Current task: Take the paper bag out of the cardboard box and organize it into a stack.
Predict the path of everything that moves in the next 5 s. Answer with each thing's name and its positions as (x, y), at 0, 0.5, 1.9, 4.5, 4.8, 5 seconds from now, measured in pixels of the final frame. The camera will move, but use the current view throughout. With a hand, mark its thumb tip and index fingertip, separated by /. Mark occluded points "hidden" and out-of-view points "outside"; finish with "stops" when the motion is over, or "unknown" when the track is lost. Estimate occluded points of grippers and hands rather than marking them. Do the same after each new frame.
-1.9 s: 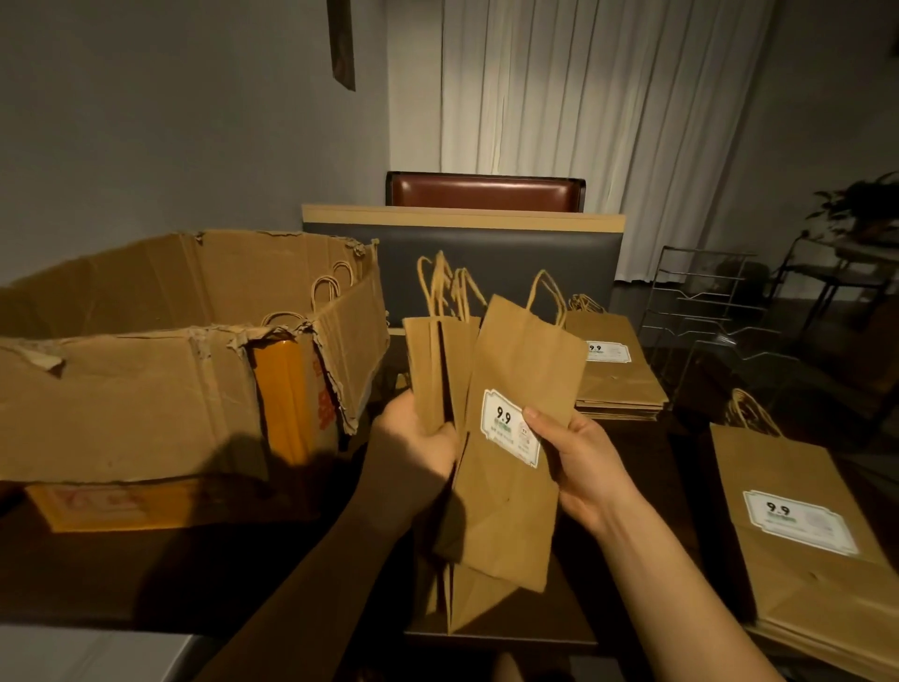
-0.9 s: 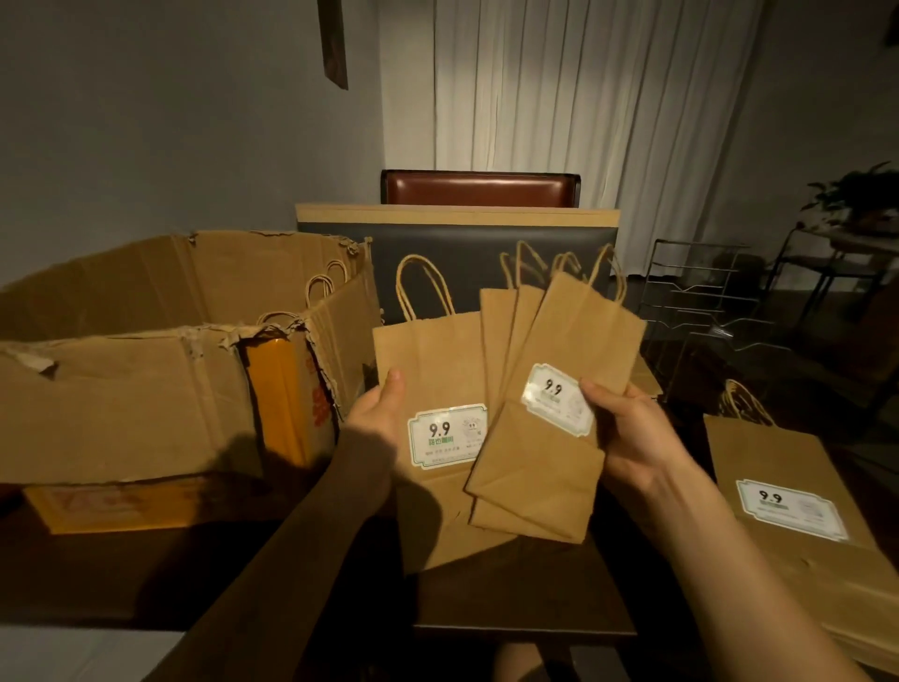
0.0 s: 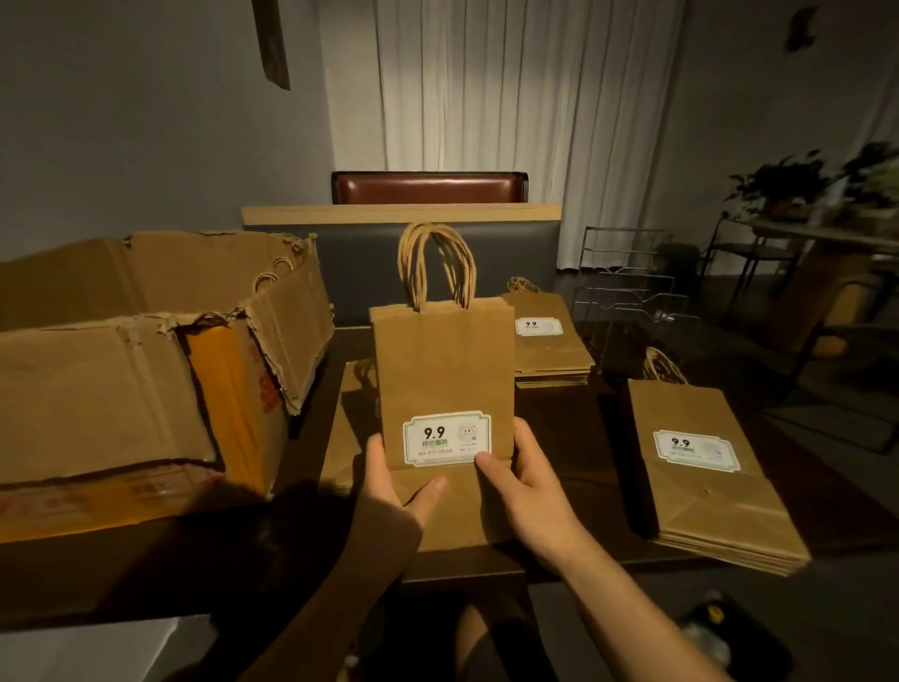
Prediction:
bunch of narrow brown paper bags: (447, 415) (558, 375) (541, 343) stops
pair of narrow brown paper bags: hidden hidden hidden (233, 390) (182, 309) (137, 191)
left hand: (444, 481)/(413, 432) (559, 413)/(521, 336) (508, 269)/(477, 230) unknown
right hand: (480, 454)/(477, 421) (596, 376)/(607, 339) (510, 271)/(532, 240) (227, 319)/(217, 323) (206, 195)/(181, 170) (204, 160)/(232, 142)

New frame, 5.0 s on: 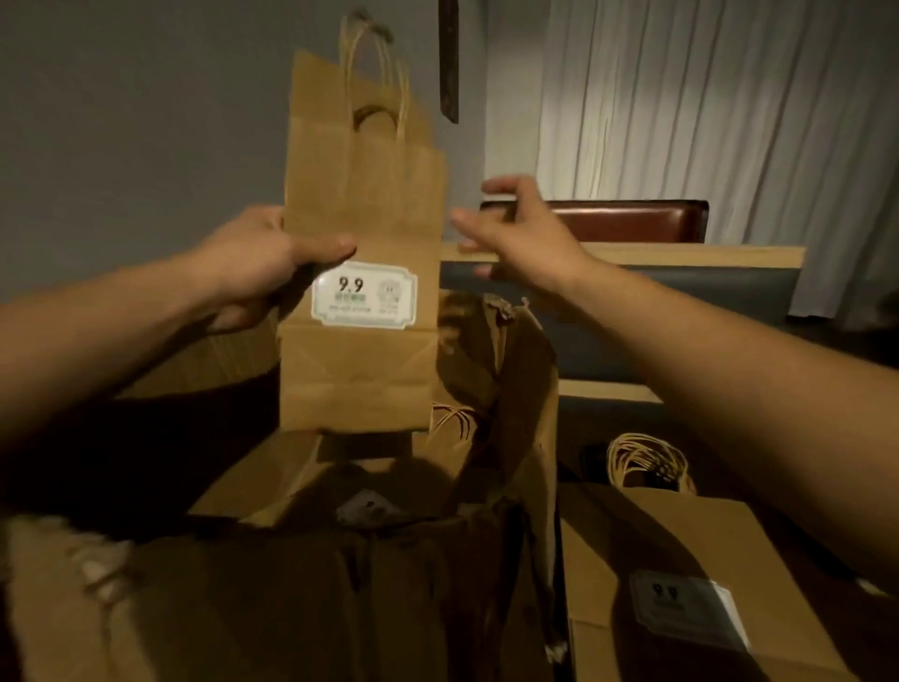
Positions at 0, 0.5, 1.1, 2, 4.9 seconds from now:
pair of narrow brown paper bags: (362, 260) hidden outside outside hidden
left hand: (358, 244)/(365, 236) (654, 16)/(704, 59) (879, 533)/(889, 499) outside unknown
right hand: (450, 216)/(479, 187) (874, 126)/(830, 122) outside outside (357, 441)/(329, 428)

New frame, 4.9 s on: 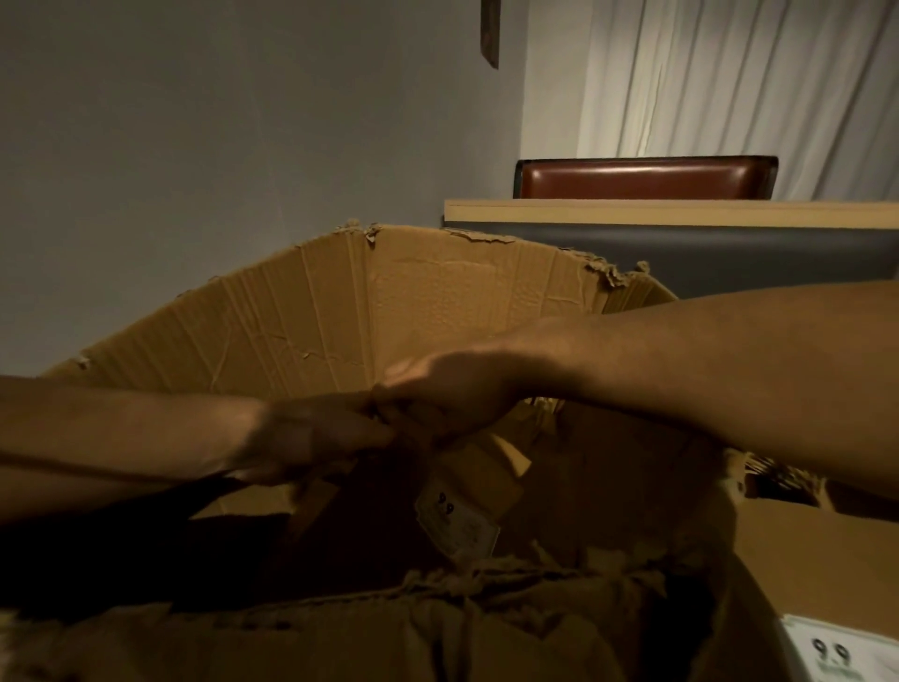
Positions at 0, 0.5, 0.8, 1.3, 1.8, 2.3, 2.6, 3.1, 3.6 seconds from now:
pair of wide brown paper bags: (414, 513) (424, 481) (429, 463) (359, 123) (773, 202) outside outside (814, 546) (762, 638)

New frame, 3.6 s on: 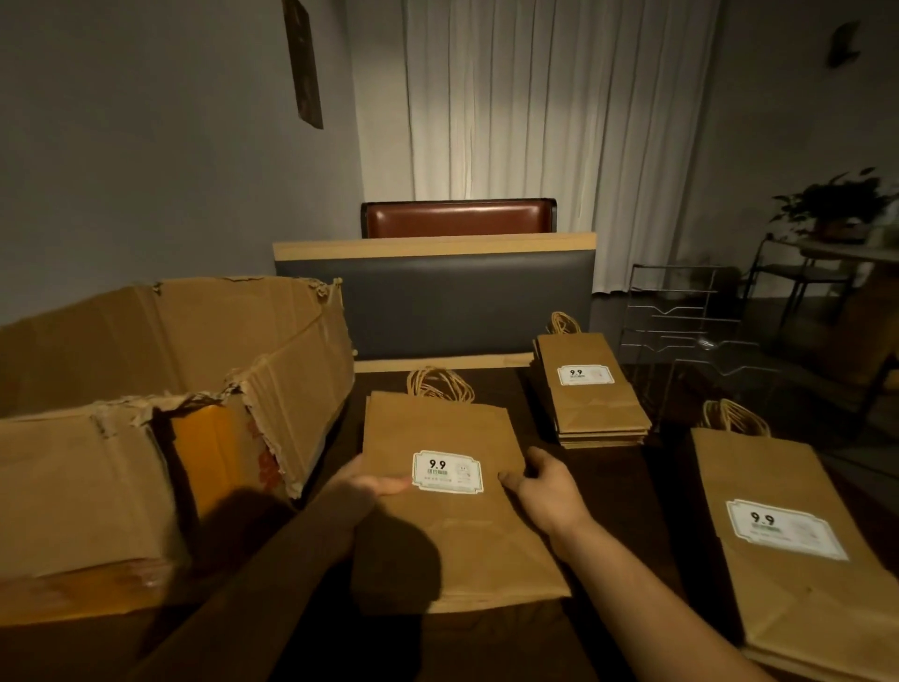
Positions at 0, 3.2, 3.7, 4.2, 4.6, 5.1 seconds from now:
pair of wide brown paper bags: (449, 495) (468, 476) stops
bunch of wide brown paper bags: hidden hidden hidden (216, 422) (102, 173) (440, 210)

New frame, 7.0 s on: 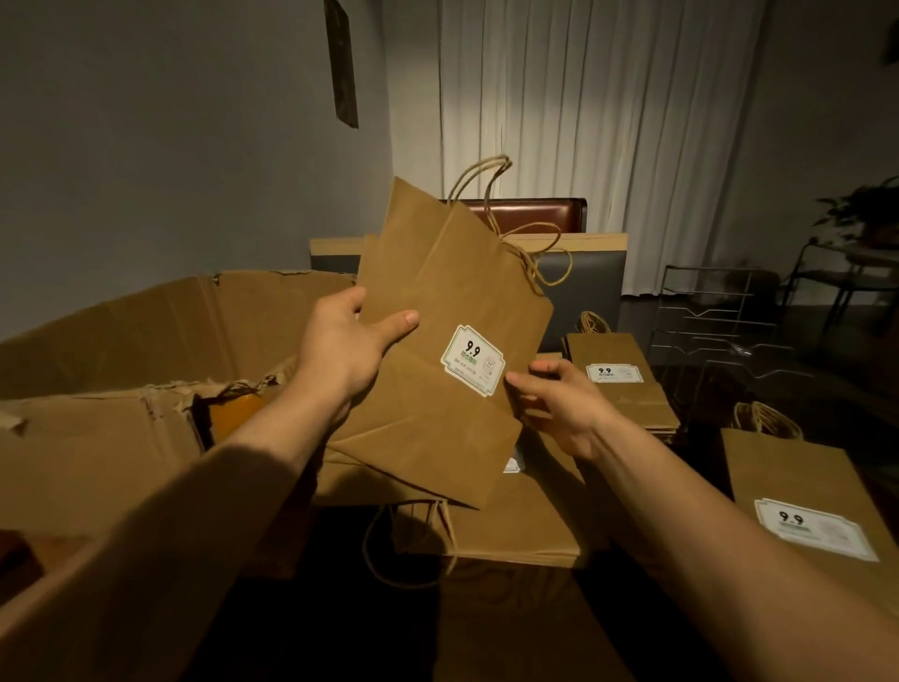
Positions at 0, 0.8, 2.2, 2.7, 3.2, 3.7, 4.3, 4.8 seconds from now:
bunch of wide brown paper bags: (435, 359) (410, 370) (512, 453) (486, 471) hidden hidden hidden hidden
thick stack of wide paper bags: hidden hidden hidden (485, 485) (492, 416) (495, 415) (486, 408) (466, 462)
left hand: (417, 316)/(404, 302) (363, 313)/(371, 318) (462, 445)/(488, 423) (427, 438)/(433, 454) (448, 420)/(431, 383) (457, 461)/(432, 423) (454, 460)/(439, 434) (438, 481)/(390, 441)
right hand: (503, 378)/(525, 365) (545, 372)/(546, 367) (616, 389)/(585, 417) (545, 481)/(539, 458) (542, 434)/(563, 396) (536, 460)/(553, 425) (522, 459)/(542, 430) (488, 476)/(533, 478)

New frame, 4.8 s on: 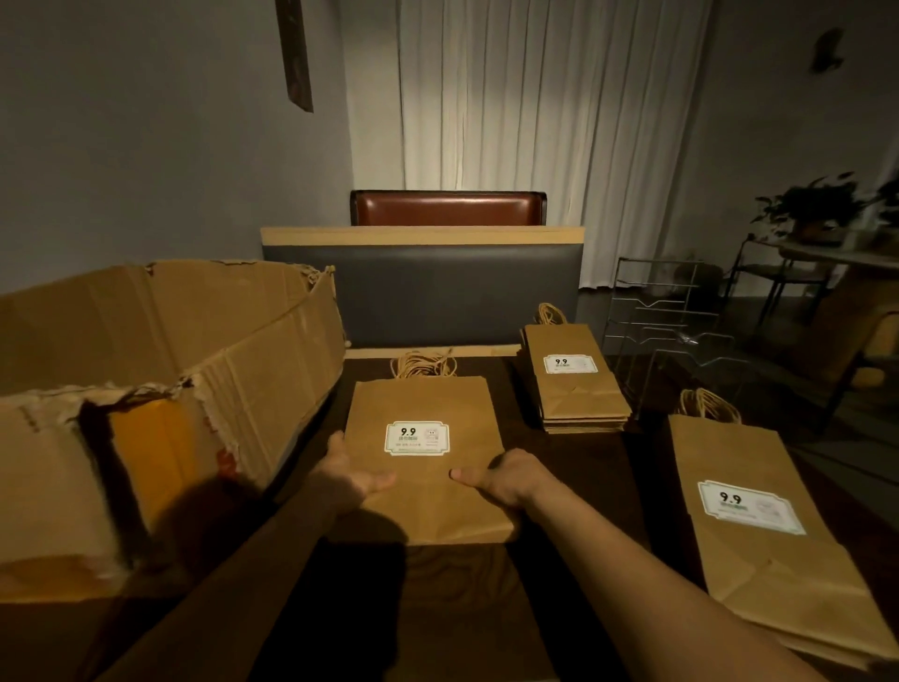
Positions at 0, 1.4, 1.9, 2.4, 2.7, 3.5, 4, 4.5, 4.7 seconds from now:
thick stack of wide paper bags: (424, 457) (405, 431) stops
few wide brown paper bags: hidden (181, 443) (176, 412) (171, 383) (113, 181) (380, 338) (432, 345) (442, 327) (440, 416)
right hand: (446, 471)/(491, 470) (236, 359)/(237, 349) unknown

